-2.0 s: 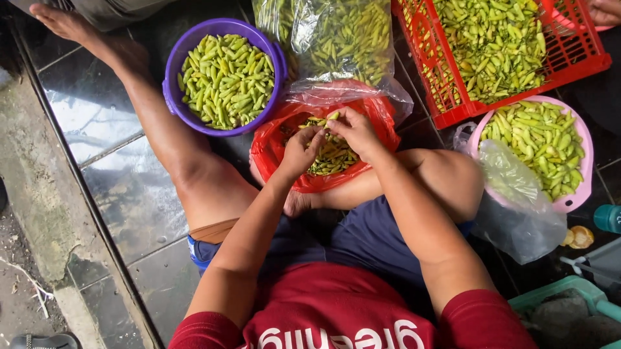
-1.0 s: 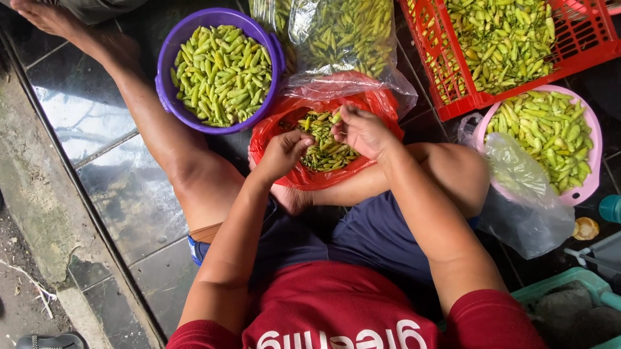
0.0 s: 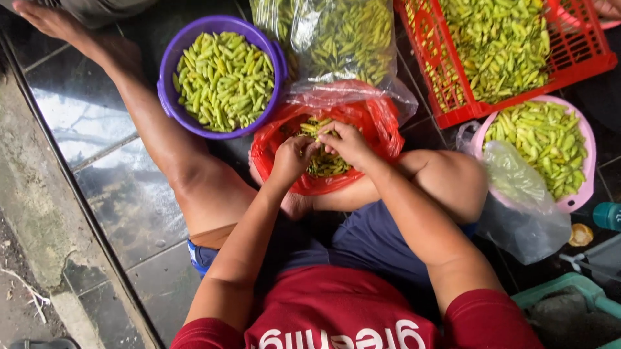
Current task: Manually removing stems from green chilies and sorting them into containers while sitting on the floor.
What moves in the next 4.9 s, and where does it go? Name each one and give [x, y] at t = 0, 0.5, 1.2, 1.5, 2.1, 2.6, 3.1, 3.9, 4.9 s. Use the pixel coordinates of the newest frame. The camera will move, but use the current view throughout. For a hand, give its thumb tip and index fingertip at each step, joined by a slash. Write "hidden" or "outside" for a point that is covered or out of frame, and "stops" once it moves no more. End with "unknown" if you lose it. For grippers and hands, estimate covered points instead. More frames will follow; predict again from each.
handful of green chilies: [332, 137] [325, 149] [340, 132] [335, 140] [327, 144] [336, 133] [334, 138] [328, 147] [344, 125]
left hand: [318, 146]/[314, 147] [318, 156]/[317, 158] [294, 141]/[296, 133] [300, 141]/[299, 133] [312, 150]/[309, 153] [315, 167]/[312, 164] [303, 145]/[296, 137] [313, 149]/[314, 150] [311, 138]/[306, 138]
right hand: [318, 136]/[317, 132] [321, 134]/[318, 139] [338, 113]/[333, 120] [324, 127]/[324, 125] [317, 133]/[317, 137] [334, 113]/[332, 122] [327, 121]/[327, 122] [318, 133]/[318, 136] [343, 104]/[341, 109]

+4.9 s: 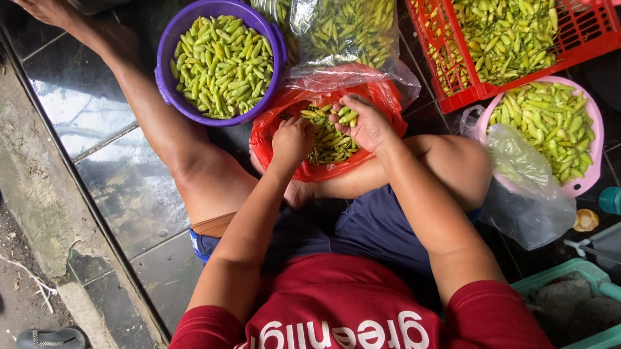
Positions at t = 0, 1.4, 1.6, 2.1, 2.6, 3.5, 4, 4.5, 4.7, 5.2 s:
handful of green chilies: [346, 116] [334, 122] [332, 125] [332, 119] [332, 123] [354, 113] [331, 131] [331, 128] [330, 125] [342, 118]
left hand: [313, 128]/[308, 129] [313, 125]/[314, 120] [313, 121]/[313, 121] [308, 121]/[309, 122] [305, 123]/[307, 128] [323, 140]/[316, 141] [307, 125]/[306, 131] [304, 124]/[308, 133] [304, 121]/[308, 131] [314, 136]/[310, 136]
right hand: [345, 94]/[343, 99] [320, 118]/[321, 117] [312, 131]/[317, 120] [317, 121]/[317, 117] [317, 126]/[316, 120] [354, 93]/[350, 96] [315, 130]/[317, 125] [317, 129]/[316, 125] [318, 127]/[317, 123] [339, 104]/[337, 99]

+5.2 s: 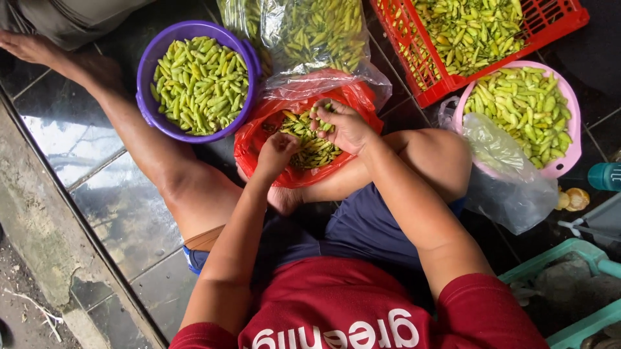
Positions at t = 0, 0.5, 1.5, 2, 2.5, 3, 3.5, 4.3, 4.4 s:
handful of green chilies: [323, 122] [326, 126] [316, 133] [330, 121] [340, 109] [335, 123] [317, 128] [324, 134] [324, 133]
left hand: [299, 142]/[296, 143] [305, 144]/[302, 140] [295, 133]/[296, 138] [303, 147]/[302, 149] [322, 127]/[312, 129] [301, 124]/[301, 127] [296, 125]/[288, 121] [288, 127]/[287, 116] [288, 125]/[286, 114]
right hand: [318, 109]/[316, 105] [318, 103]/[316, 112] [303, 137]/[301, 134] [322, 106]/[319, 106] [340, 87]/[329, 84] [328, 107]/[325, 104] [302, 131]/[302, 125] [311, 117]/[312, 114] [310, 116]/[312, 115]

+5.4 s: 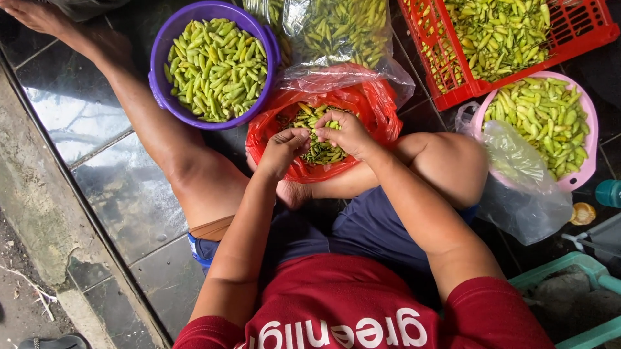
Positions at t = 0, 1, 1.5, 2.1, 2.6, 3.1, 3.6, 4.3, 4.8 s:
handful of green chilies: [331, 126] [241, 81] hidden hidden hidden hidden hidden hidden hidden
handful of green chilies: hidden hidden hidden hidden hidden [323, 130] [325, 135] [340, 118] [338, 119]
left hand: [307, 131]/[309, 133] [298, 135]/[301, 134] [295, 139]/[295, 136] [317, 144]/[309, 137] [313, 148]/[307, 143] [317, 128]/[313, 133] [313, 127]/[314, 140] [313, 132]/[312, 132] [304, 124]/[300, 124]
right hand: [316, 131]/[316, 125] [238, 41]/[233, 42] [345, 119]/[343, 110] [335, 140]/[333, 133] [336, 142]/[333, 134] [323, 136]/[325, 124] [318, 140]/[318, 134] [339, 119]/[336, 112] [335, 121]/[333, 113]

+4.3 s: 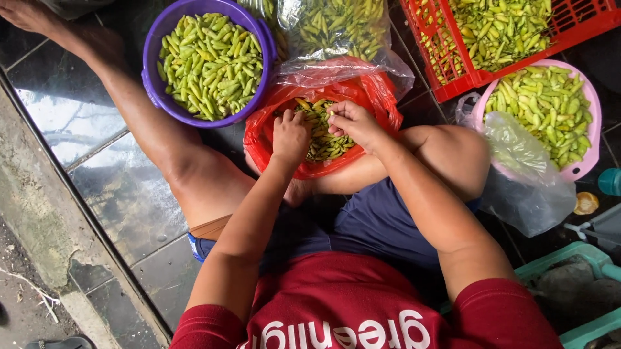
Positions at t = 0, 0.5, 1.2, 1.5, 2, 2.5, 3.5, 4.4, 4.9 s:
handful of green chilies: [333, 116] [331, 117] [316, 140] [315, 141] [315, 130] [322, 134] [333, 124] [329, 128] [327, 141]
left hand: [306, 131]/[305, 130] [295, 123]/[292, 124] [303, 133]/[304, 135] [302, 133]/[304, 137] [297, 128]/[301, 128] [303, 128]/[301, 130] [295, 126]/[292, 125] [313, 141]/[311, 142] [312, 142]/[309, 143]
right hand: [331, 118]/[328, 111] [327, 119]/[325, 111] [317, 129]/[314, 128] [317, 128]/[314, 128] [323, 122]/[318, 119] [315, 132]/[316, 128] [333, 108]/[334, 112] [317, 131]/[317, 122] [316, 129]/[319, 132]

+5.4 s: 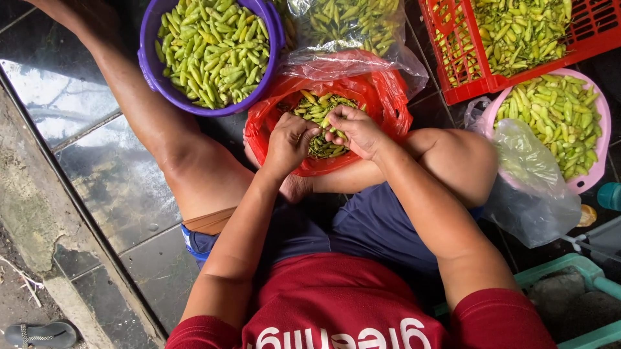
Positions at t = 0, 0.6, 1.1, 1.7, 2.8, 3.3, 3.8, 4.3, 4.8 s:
handful of green chilies: [335, 129] [351, 115] [340, 127] [332, 129] [349, 117] [350, 122] [348, 128] [348, 129] [338, 133]
left hand: [319, 128]/[317, 130] [317, 135]/[309, 134] [310, 126]/[308, 120] [313, 120]/[315, 127] [321, 149]/[321, 150] [313, 148]/[313, 143] [310, 139]/[308, 135] [316, 156]/[317, 153] [320, 139]/[318, 141]
right hand: [328, 115]/[331, 118] [350, 99]/[353, 95] [326, 126]/[326, 122] [322, 124]/[323, 120] [353, 102]/[349, 102] [347, 105]/[348, 105] [335, 123]/[337, 118] [334, 127]/[335, 121] [326, 140]/[325, 131]

